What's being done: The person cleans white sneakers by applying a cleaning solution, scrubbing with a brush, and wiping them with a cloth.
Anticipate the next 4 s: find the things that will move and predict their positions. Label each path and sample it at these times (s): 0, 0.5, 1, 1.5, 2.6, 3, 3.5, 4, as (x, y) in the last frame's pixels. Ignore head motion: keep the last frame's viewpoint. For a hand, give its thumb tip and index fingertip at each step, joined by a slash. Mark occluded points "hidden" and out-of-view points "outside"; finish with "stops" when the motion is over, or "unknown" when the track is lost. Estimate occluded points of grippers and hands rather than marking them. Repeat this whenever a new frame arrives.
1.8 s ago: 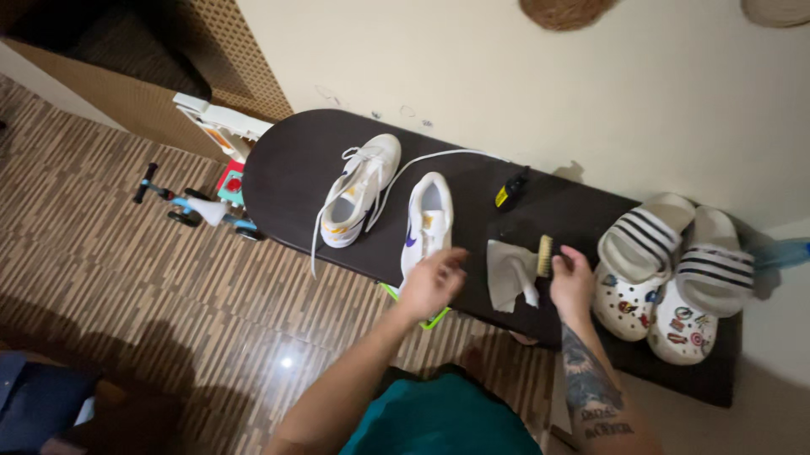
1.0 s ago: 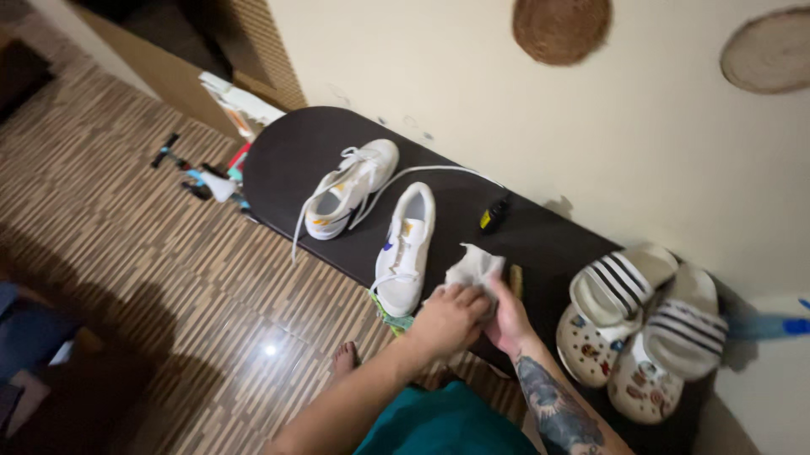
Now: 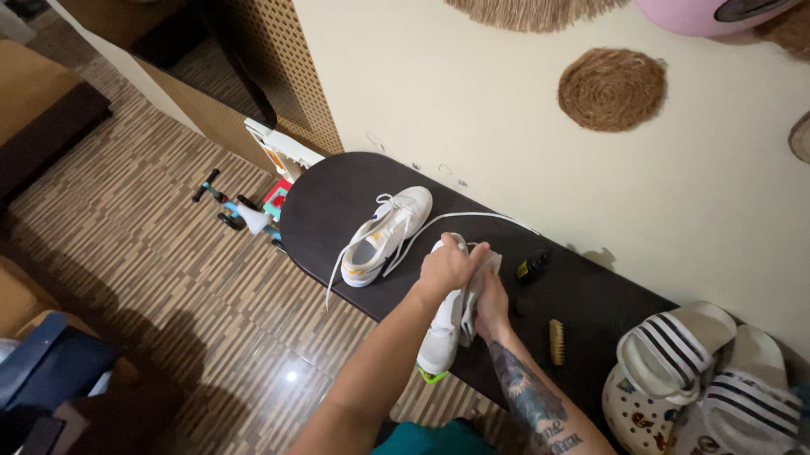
white sneaker with purple swoosh, partly unlaced: (444, 307) (428, 320) (405, 252) (421, 284) (408, 278) (427, 304) (448, 273) (432, 297)
white cleaning cloth: (477, 293) (448, 292) (430, 278) (439, 230) (428, 236) (445, 304) (484, 275) (470, 317)
left hand: (484, 252)/(458, 240) (420, 236)/(425, 235) (333, 259)/(370, 216) (381, 314)/(395, 238) (331, 297)/(380, 228) (340, 264)/(382, 247) (358, 252)/(410, 232) (358, 244)/(383, 240)
right hand: (490, 267)/(474, 262) (446, 293)/(442, 278) (409, 297)/(410, 266) (433, 264)/(431, 242) (414, 270)/(408, 237) (440, 327)/(443, 292) (471, 296)/(460, 290) (467, 329)/(455, 328)

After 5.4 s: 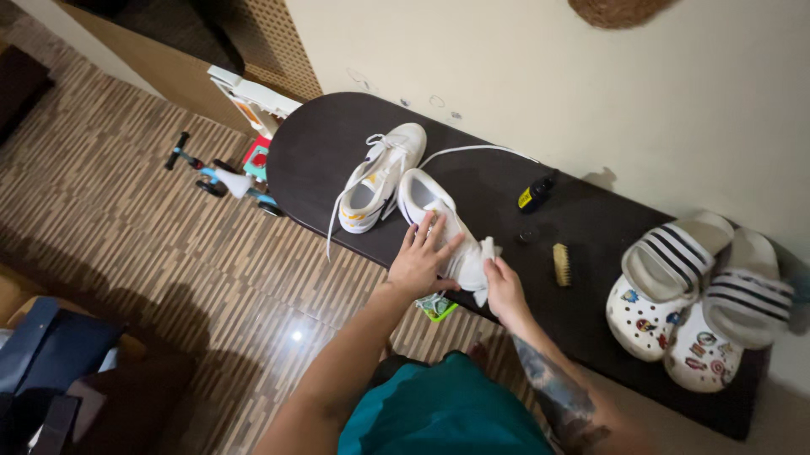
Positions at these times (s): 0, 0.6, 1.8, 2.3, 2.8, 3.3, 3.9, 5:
white cleaning cloth: (478, 270) (487, 317) (471, 327) (440, 279) (461, 216) (421, 193) (427, 170) (476, 248)
left hand: (455, 293)/(462, 236) (470, 310)/(460, 274) (459, 308)/(463, 302) (430, 260)/(439, 248) (405, 235)/(403, 225) (406, 224)/(393, 203) (418, 224)/(403, 196) (478, 270)/(462, 235)
right hand: (487, 261)/(477, 265) (506, 299)/(497, 291) (476, 272)/(478, 255) (468, 244)/(457, 239) (498, 201)/(496, 193) (407, 189)/(404, 179) (459, 186)/(459, 174) (490, 243)/(481, 234)

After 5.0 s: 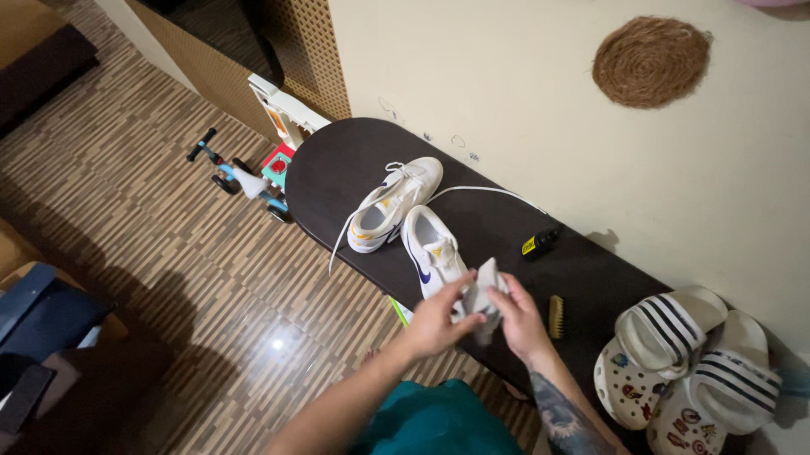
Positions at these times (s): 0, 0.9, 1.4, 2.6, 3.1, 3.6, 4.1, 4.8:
white sneaker with purple swoosh, partly unlaced: (438, 259) (438, 259) (438, 259) (442, 276) stops
white cleaning cloth: (482, 296) (551, 350) (554, 377) (518, 390) stops
black cleaner bottle with yellow label: (540, 243) (540, 243) (540, 243) (490, 319) (464, 340) (490, 323) (476, 320) (456, 306)
left hand: (477, 313)/(466, 276) (456, 304)/(457, 295) (521, 352)/(522, 337) (441, 255)/(429, 221) (462, 274)/(450, 220) (446, 258)/(429, 224) (416, 235)/(425, 243) (426, 259)/(420, 240)
right hand: (492, 287)/(484, 277) (564, 307)/(578, 295) (553, 330)/(556, 323) (490, 313)/(513, 267) (462, 337)/(486, 293) (491, 324)/(518, 276) (467, 309)/(479, 268) (439, 301)/(445, 265)

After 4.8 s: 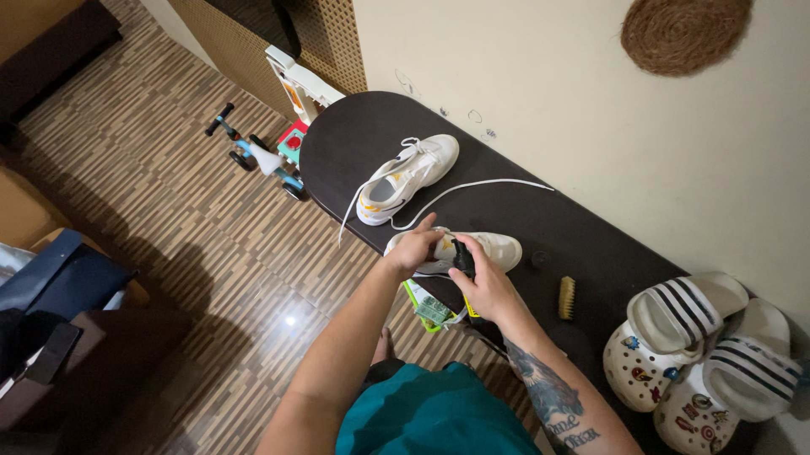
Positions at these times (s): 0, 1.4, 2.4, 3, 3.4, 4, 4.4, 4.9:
white sneaker with purple swoosh, partly unlaced: (454, 253) (457, 254) (456, 254) (458, 252) (459, 254) (459, 255) (472, 237) (476, 231)
black shoe brush with tan bristles: (567, 297) (567, 297) (567, 297) (567, 297) (568, 300) (494, 247) (501, 236) (482, 238)
black cleaner bottle with yellow label: (468, 278) (595, 238) (485, 284) (598, 244) (587, 245) stops
left hand: (440, 232)/(434, 215) (449, 225)/(432, 216) (446, 230)/(433, 217) (450, 225)/(429, 216) (453, 235)/(430, 216) (446, 235)/(433, 220) (419, 219)/(454, 215) (420, 217)/(448, 200)
right hand: (452, 271)/(460, 236) (584, 233)/(635, 210) (473, 272)/(479, 238) (581, 242)/(640, 224) (563, 303)/(584, 300) (488, 258)/(500, 226) (497, 245)/(506, 224) (477, 249)/(484, 228)

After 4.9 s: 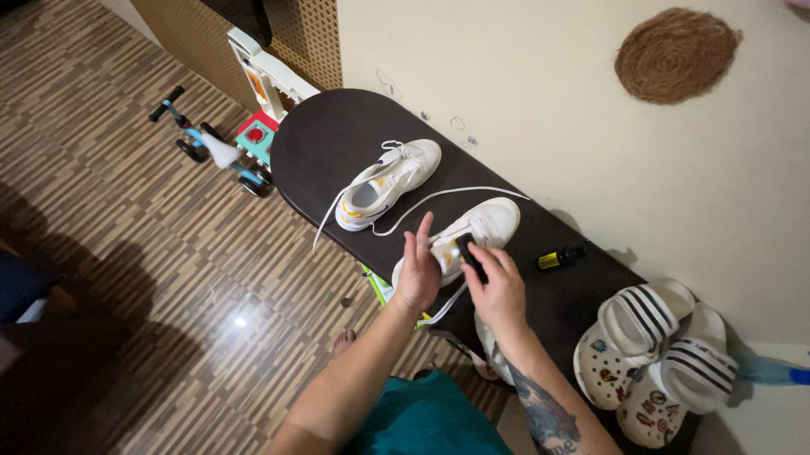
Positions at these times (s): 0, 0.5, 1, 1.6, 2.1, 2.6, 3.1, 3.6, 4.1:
black shoe brush with tan bristles: (471, 257) (463, 259) (469, 253) (480, 242) (476, 253) (471, 256) (489, 255) (470, 262) (486, 257)
left hand: (405, 231)/(432, 212) (413, 232)/(440, 214) (420, 227)/(439, 213) (403, 226)/(441, 213) (437, 234)/(437, 216) stops
right hand: (465, 267)/(472, 246) (461, 269)/(465, 249) (466, 264)/(470, 244) (474, 254)/(478, 236) (477, 264)/(480, 245) (473, 270)/(475, 252) (484, 267)/(485, 249) stops

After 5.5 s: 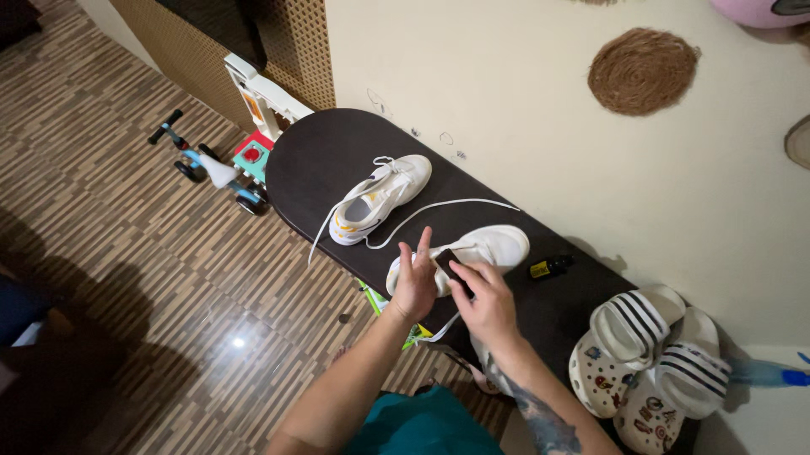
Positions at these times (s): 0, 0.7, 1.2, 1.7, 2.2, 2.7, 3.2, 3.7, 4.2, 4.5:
black shoe brush with tan bristles: (453, 270) (472, 267) (484, 263) (465, 267) (475, 269) (479, 256) (450, 267) (465, 268) (468, 271) (473, 270)
left hand: (401, 242)/(433, 227) (447, 276)/(423, 233) (435, 264)/(421, 238) (437, 262)/(424, 234) (432, 269)/(422, 235) (432, 266)/(422, 230) (422, 262)/(411, 225) stops
right hand: (459, 277)/(462, 259) (472, 275)/(479, 257) (475, 270)/(484, 256) (461, 277)/(469, 264) (474, 276)/(479, 264) (472, 266)/(478, 253) (456, 272)/(460, 255) (460, 277)/(464, 252) (465, 281)/(462, 257) (470, 282)/(463, 260)

